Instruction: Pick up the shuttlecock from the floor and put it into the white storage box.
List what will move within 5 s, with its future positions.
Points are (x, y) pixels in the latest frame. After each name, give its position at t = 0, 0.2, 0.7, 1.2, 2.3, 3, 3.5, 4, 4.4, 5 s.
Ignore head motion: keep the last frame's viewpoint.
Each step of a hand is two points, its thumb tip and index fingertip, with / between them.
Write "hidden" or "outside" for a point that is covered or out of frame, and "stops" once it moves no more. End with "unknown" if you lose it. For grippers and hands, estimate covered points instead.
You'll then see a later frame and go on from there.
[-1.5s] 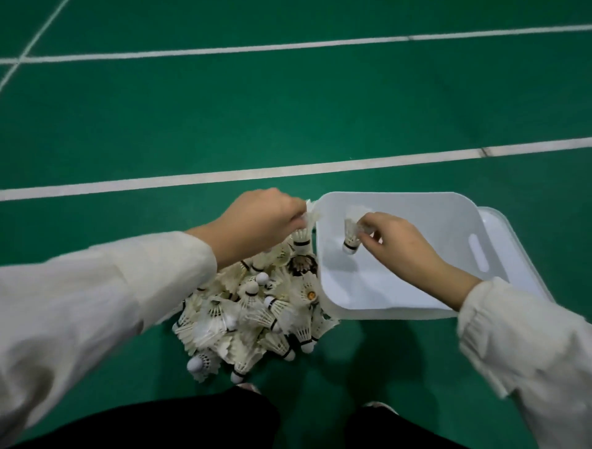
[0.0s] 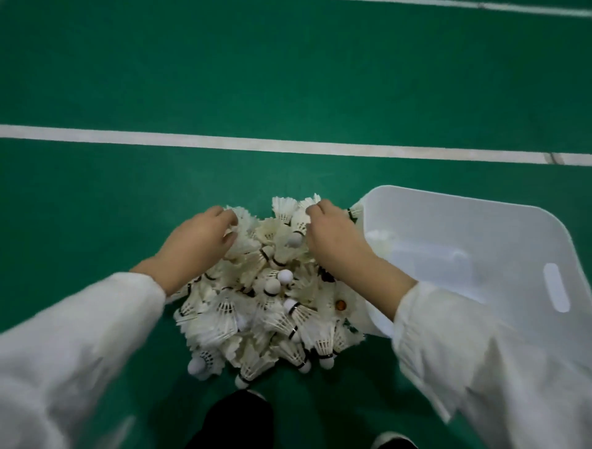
cream feather shuttlecock: (301, 225) (297, 226) (290, 259) (282, 251) (303, 235) (353, 235) (436, 247) (393, 245) stops
narrow cream shuttlecock: hidden hidden hidden (204, 267) (242, 250) (287, 254) (430, 276) (409, 284) (432, 278) (423, 270)
frayed white shuttlecock: hidden (236, 233) (235, 249) (170, 229) (215, 192) (258, 201) (414, 218) (390, 245) (403, 256) (421, 246)
left hand: (235, 230)/(235, 223) (243, 250)/(239, 229) (250, 264)/(237, 264) (182, 260)/(198, 245) (248, 236)/(231, 238) (293, 247)/(278, 246) (449, 255)/(424, 250) (416, 273)/(398, 270) (415, 271)/(414, 245) (418, 254)/(411, 248)
right hand: (315, 226)/(309, 212) (299, 230)/(308, 217) (290, 257)/(293, 254) (279, 258)/(277, 259) (309, 223)/(317, 234) (353, 232)/(358, 242) (449, 256)/(443, 258) (438, 257)/(413, 251) (437, 274)/(441, 274) (428, 250)/(412, 223)

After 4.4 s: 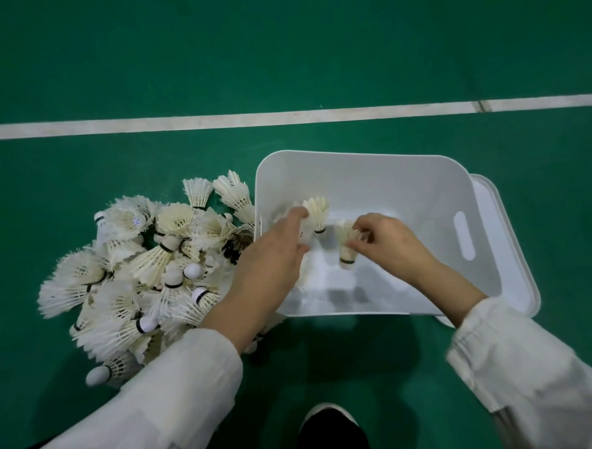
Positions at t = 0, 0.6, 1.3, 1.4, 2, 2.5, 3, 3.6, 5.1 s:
narrow cream shuttlecock: (349, 243) (344, 234) (340, 225) stops
frayed white shuttlecock: (298, 225) (304, 211) hidden hidden hidden hidden hidden hidden hidden
white feather shuttlecock: hidden hidden (201, 235) (201, 234) (208, 243) (211, 236) (214, 228) (325, 196) (370, 227)
ragged white shuttlecock: hidden hidden (120, 217) (120, 217) (120, 217) (122, 217) (139, 218) (252, 122) (311, 241)
cream feather shuttlecock: hidden hidden (140, 261) (140, 261) (147, 254) (126, 280) (149, 260) (212, 194) (322, 235)
left hand: (312, 239)/(308, 211) (303, 220)/(298, 214) (122, 282)/(122, 282) (134, 275)/(128, 278) (141, 261)/(140, 270) (111, 233)/(117, 226) (123, 238)/(126, 251) (217, 129)/(189, 163) (331, 260)/(322, 243)
right hand: (347, 239)/(352, 238) (309, 215)/(289, 187) (172, 250)/(183, 249) (172, 246)/(183, 247) (182, 256)/(188, 254) (185, 246)/(191, 246) (189, 231)/(196, 233) (324, 200)/(326, 201) (376, 233)/(382, 229)

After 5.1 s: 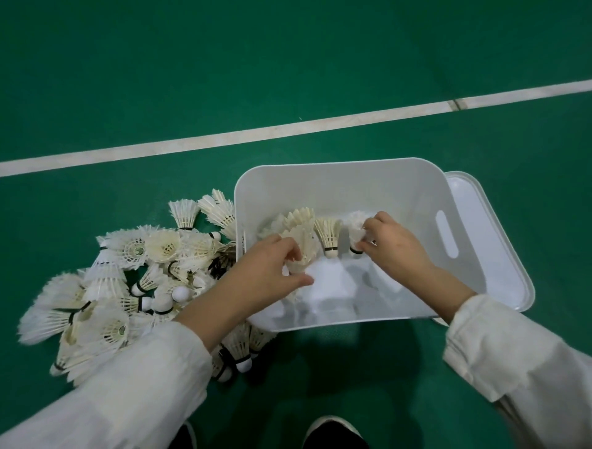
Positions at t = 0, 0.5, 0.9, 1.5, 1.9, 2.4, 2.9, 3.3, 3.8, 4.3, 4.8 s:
white feather shuttlecock: (357, 232) (371, 230) (382, 228) stops
ragged white shuttlecock: (298, 252) (341, 234) (343, 278) stops
cream feather shuttlecock: (305, 245) (298, 249) (282, 230) (316, 257) stops
white feather shuttlecock: hidden hidden hidden (192, 249) (192, 249) (194, 242) (160, 244) (148, 251) (130, 254) (142, 260) (143, 204)
white plastic shuttlecock: (37, 266) (37, 266) (37, 266) (37, 266) (37, 266) (37, 266) (37, 266) (37, 266) (57, 270) (58, 266) (22, 257)
cream feather shuttlecock: (163, 245) (163, 245) (163, 245) (163, 245) (163, 245) (168, 243) (86, 272) (16, 244) (55, 250) (40, 255) (24, 205)
left hand: (314, 270)/(304, 253) (301, 252)/(297, 251) (272, 240)/(281, 232) (116, 292)/(124, 293) (127, 286)/(137, 285) (152, 267)/(168, 251) (88, 276)/(92, 298) (38, 267)/(32, 248) (68, 262)/(66, 272) (54, 255)/(57, 273) (32, 223)/(39, 226)
right hand: (360, 238)/(366, 234) (346, 229)/(335, 219) (295, 238)/(286, 234) (316, 254)/(309, 245) (173, 267)/(166, 259) (195, 266)/(193, 255) (178, 272)/(170, 270) (148, 272)/(149, 271) (122, 275)/(131, 266) (143, 279)/(142, 274) (141, 221)/(148, 218)

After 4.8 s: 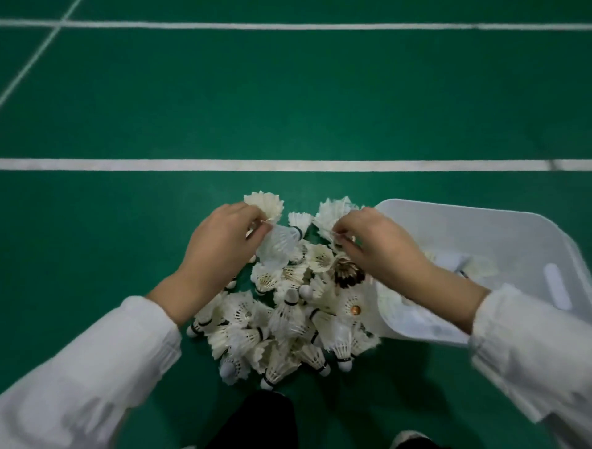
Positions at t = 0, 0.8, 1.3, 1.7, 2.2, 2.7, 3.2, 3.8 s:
white feather shuttlecock: (334, 218) hidden hidden hidden hidden (390, 263) stops
white plastic shuttlecock: (280, 243) (417, 262) (455, 275) (473, 260) (487, 260) stops
cream feather shuttlecock: (264, 207) (393, 229) (429, 238) (423, 262) (446, 267) (458, 267) (450, 267) (441, 266)
left hand: (272, 221)/(266, 223) (403, 240)/(395, 240) (438, 247)/(426, 248) (439, 277)/(428, 274) (450, 285)/(444, 281) (381, 278)/(368, 276) (304, 283)/(302, 285) (294, 293)/(288, 289)
right hand: (336, 231)/(334, 230) (398, 274)/(401, 283) (443, 297)/(442, 250) (477, 253)/(481, 247) (448, 296)/(437, 275) (470, 270)/(468, 274) (376, 271)/(366, 269) (351, 311)/(337, 303)

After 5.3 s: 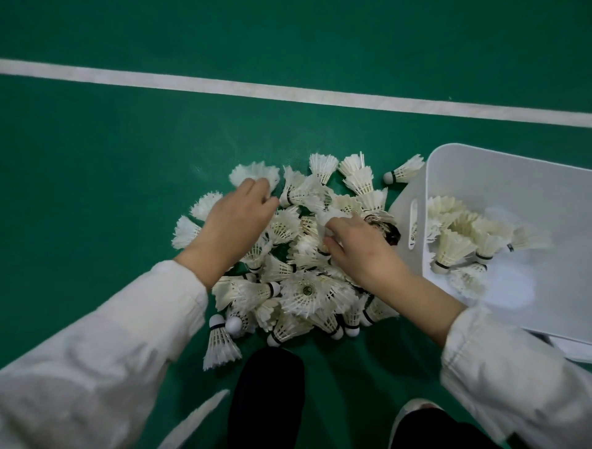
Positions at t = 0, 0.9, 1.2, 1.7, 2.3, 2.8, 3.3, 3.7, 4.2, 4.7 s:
white feather shuttlecock: (331, 228) (426, 189) (529, 223) (445, 267) (452, 281) (458, 293) stops
white feather shuttlecock: (282, 225) (318, 196) (465, 169) (471, 229) (482, 237) (516, 267) (517, 246) stops
ragged white shuttlecock: (254, 177) (290, 136) (474, 78) (464, 172) (469, 220) (520, 256) (485, 263) (509, 279) (556, 266) (555, 266)
left hand: (245, 217)/(265, 209) (314, 185)/(306, 177) (486, 155)/(469, 149) (481, 222)/(473, 216) (488, 272)/(489, 264) (545, 256)/(540, 246) (502, 252)/(516, 240) (546, 275)/(563, 266) (442, 229)/(429, 230) (393, 255)/(392, 254)
right hand: (327, 231)/(331, 242) (453, 198)/(442, 196) (568, 236)/(555, 240) (469, 266)/(458, 261) (508, 275)/(508, 257) (523, 282)/(531, 277) (540, 254)/(537, 250) (519, 285)/(513, 265) (574, 273)/(581, 281) (561, 246)/(547, 236)

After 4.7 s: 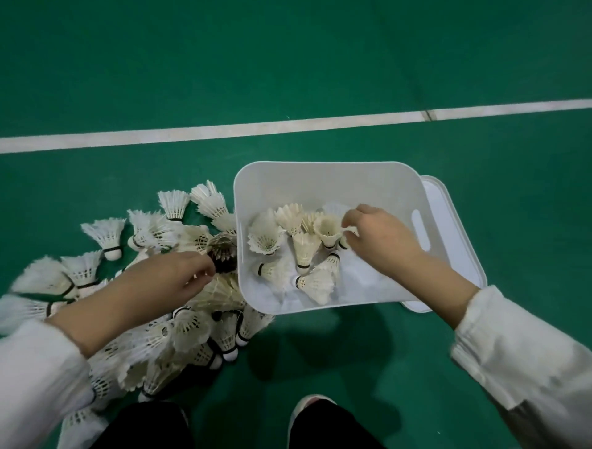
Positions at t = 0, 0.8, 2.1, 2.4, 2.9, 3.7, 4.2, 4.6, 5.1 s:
shuttlecock with red dot inside: hidden (127, 263) (130, 267) (122, 260) (276, 168) (304, 259) (316, 251) (316, 251) hidden
wide cream shuttlecock: hidden hidden (160, 292) (128, 289) (210, 200) (288, 229) (294, 240) (314, 241) (274, 274)
bright white shuttlecock: hidden (143, 239) (134, 266) (99, 256) (195, 139) (266, 193) (274, 204) (273, 206) (279, 214)
left hand: (213, 275)/(218, 274) (113, 278)/(144, 250) (153, 301)/(144, 286) (115, 272)/(120, 271) (202, 169)/(196, 170) (277, 208)/(271, 212) (289, 221)/(284, 223) (277, 205)/(268, 184) (279, 220)/(279, 217)
right hand: (350, 229)/(345, 222) (172, 283)/(157, 258) (164, 272)/(170, 275) (155, 264)/(163, 266) (296, 183)/(299, 189) (298, 266)/(292, 257) (302, 261)/(296, 246) (323, 254)/(321, 254) (286, 291)/(266, 291)

